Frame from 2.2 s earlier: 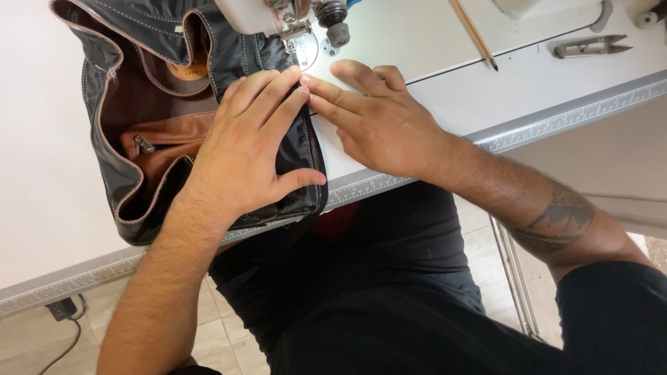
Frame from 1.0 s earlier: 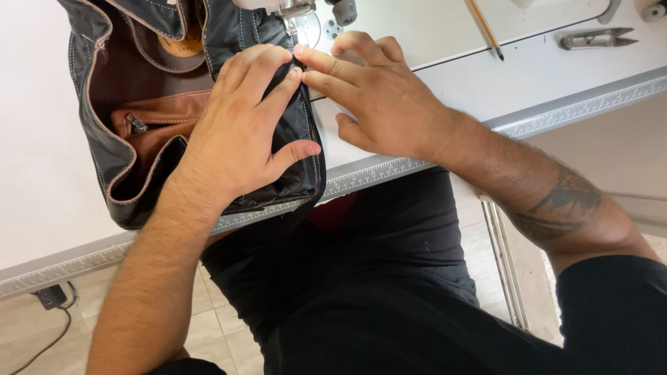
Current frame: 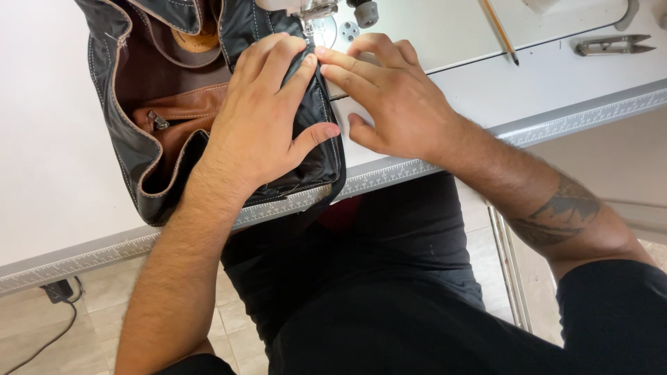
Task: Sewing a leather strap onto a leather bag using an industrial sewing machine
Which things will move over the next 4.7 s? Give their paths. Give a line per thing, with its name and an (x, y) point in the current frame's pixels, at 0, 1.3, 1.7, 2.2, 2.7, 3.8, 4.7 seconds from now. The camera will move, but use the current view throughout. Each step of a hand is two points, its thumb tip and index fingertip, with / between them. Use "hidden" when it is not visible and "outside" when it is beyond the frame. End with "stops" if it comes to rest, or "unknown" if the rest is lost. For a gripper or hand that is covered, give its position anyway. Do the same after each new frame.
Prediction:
black bag with brown leather interior: (206, 90) (213, 82) (215, 78) (215, 76) (214, 82) (209, 89) (207, 73)
left hand: (342, 130)/(312, 58) (322, 175)/(324, 118) (296, 140)/(318, 114) (307, 157)/(321, 118) (315, 161)/(316, 124) (321, 155)/(316, 122) (316, 142)/(314, 108)
right hand: (356, 116)/(323, 68) (354, 145)/(345, 131) (359, 189)/(338, 173) (367, 197)/(354, 175) (357, 120)/(346, 86) (353, 85)/(322, 74) (355, 106)/(333, 82)

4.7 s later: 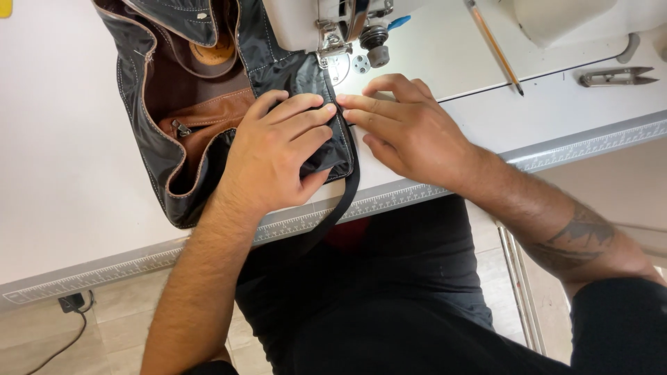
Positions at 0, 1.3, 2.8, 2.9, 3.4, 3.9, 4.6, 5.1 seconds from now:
black bag with brown leather interior: (231, 104) (223, 82) (230, 87) (230, 87) (228, 85) (224, 86) (229, 88) (225, 83)
long black strap: (352, 182) (336, 184) (371, 207) (368, 207) (373, 210) (371, 202) (375, 204) (375, 197)
left hand: (329, 167)/(327, 136) (318, 146)/(321, 117) (416, 317)/(407, 291) (387, 254)/(383, 230) (341, 145)/(341, 132) (337, 143)/(333, 138) (335, 142)/(327, 135) (335, 132)/(329, 119)
right hand: (366, 133)/(346, 112) (360, 126)/(335, 96) (376, 204)/(367, 191) (373, 206)/(366, 192) (372, 236)/(367, 200) (376, 134)/(348, 125) (378, 131)/(351, 127) (371, 131)/(346, 116)

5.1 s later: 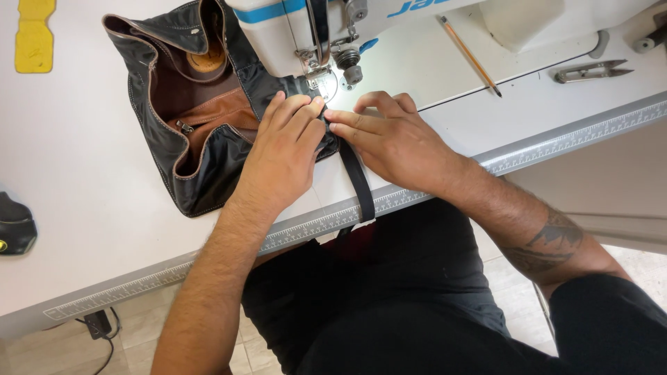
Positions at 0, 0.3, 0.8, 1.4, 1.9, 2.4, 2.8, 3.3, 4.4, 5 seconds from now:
black bag with brown leather interior: (226, 108) (223, 102) (224, 93) (226, 94) (228, 95) (226, 83) (223, 70) (218, 70) stops
long black strap: (365, 198) (367, 196) (351, 188) (354, 189) (356, 190) (352, 189) (347, 188) (344, 189) (336, 193) (337, 191)
left hand: (325, 143)/(318, 131) (322, 134)/(317, 127) (315, 120)/(316, 121) (326, 126)/(327, 131) (324, 127)/(324, 128) (322, 132)/(328, 120) (308, 121)/(322, 116) (304, 117)/(316, 116) (299, 118)/(314, 120) (297, 108)/(310, 113)
right hand: (356, 139)/(332, 128) (355, 136)/(329, 121) (357, 203)/(346, 193) (360, 191)/(348, 180) (367, 139)/(340, 123) (366, 139)/(335, 124) (366, 136)/(332, 119) (360, 138)/(330, 124) (360, 147)/(332, 134) (351, 144)/(329, 128)

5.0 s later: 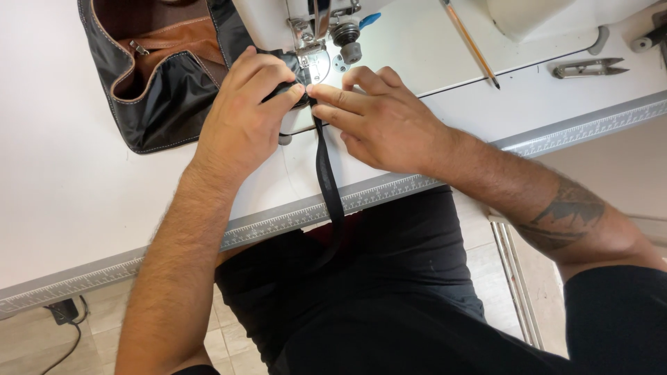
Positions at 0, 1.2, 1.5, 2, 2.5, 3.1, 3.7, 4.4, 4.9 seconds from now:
black bag with brown leather interior: (192, 33) (182, 39) (183, 40) (183, 36) (183, 34) (180, 39) (171, 61) (157, 79) (166, 108)
long black strap: (326, 179) (332, 175) (333, 175) (308, 177) (310, 179) (314, 179) (315, 176) (316, 178) (324, 170)
left hand: (286, 86)/(300, 92) (279, 79)/(293, 74) (285, 77)/(294, 73) (281, 70)/(292, 73) (283, 83)/(293, 73) (283, 82)/(291, 70) (282, 83)/(287, 69) (274, 104)/(282, 68) (251, 66)/(240, 72)
right hand: (344, 130)/(321, 110) (345, 110)/(320, 105) (340, 110)/(331, 119) (322, 121)/(315, 126) (322, 122)/(322, 129) (326, 129)/(309, 105) (325, 127)/(309, 97) (321, 125)/(305, 104) (332, 109)/(328, 112)

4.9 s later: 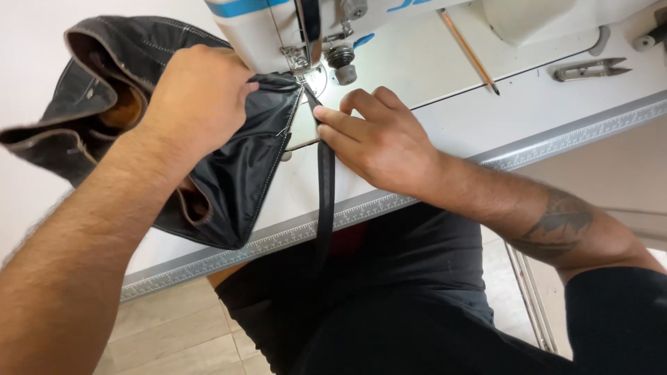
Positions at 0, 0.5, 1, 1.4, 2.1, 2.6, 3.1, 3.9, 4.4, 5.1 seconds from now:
black bag with brown leather interior: (167, 130) (180, 153) stops
long black strap: (326, 187) (308, 191) (333, 192) (318, 183) (298, 189) stops
left hand: (249, 83)/(238, 90) (250, 84)/(264, 65) (281, 98)/(262, 70) (277, 83)/(252, 66) (274, 71)/(252, 59) (302, 119)/(255, 57) (301, 120)/(263, 57) (278, 84)/(254, 77) (303, 114)/(241, 41) (291, 132)/(286, 93)
right hand: (331, 127)/(327, 129) (336, 130)/(342, 145) (342, 197)/(328, 177) (334, 239)/(306, 211) (301, 268)/(296, 236) (306, 274)/(294, 240) (331, 149)/(311, 115) (321, 160)/(308, 151) (327, 146)/(310, 111) (324, 144)/(305, 110)

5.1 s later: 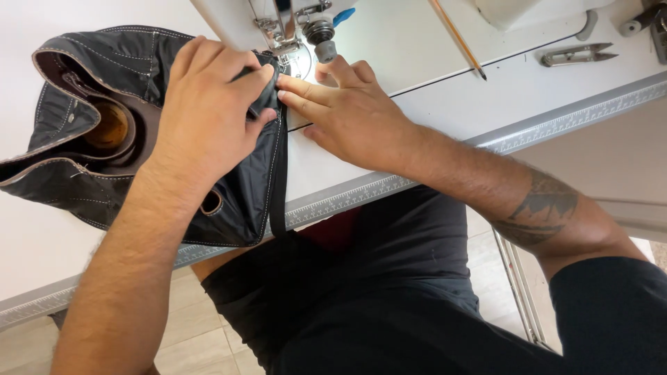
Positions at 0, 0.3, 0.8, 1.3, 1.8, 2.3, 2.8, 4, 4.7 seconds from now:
black bag with brown leather interior: (154, 138) (157, 135) (147, 117) (139, 91) (141, 92) (143, 92) (141, 93) (137, 113) (174, 156)
long black strap: (279, 177) (281, 178) (273, 175) (250, 168) (249, 170) (250, 169) (252, 168) (263, 174) (307, 177)
left hand: (271, 116)/(264, 74) (282, 143)/(283, 89) (255, 144)/(270, 106) (240, 128)/(264, 101) (239, 135)/(261, 106) (241, 134)/(260, 106) (246, 135)/(263, 100) (253, 136)/(268, 99) (299, 148)/(280, 97)
right hand: (306, 129)/(285, 93) (310, 120)/(289, 95) (311, 129)/(290, 104) (309, 123)/(286, 99) (310, 124)/(293, 93) (305, 123)/(282, 93) (309, 124)/(285, 90) (291, 162)/(281, 89) (318, 146)/(305, 106)

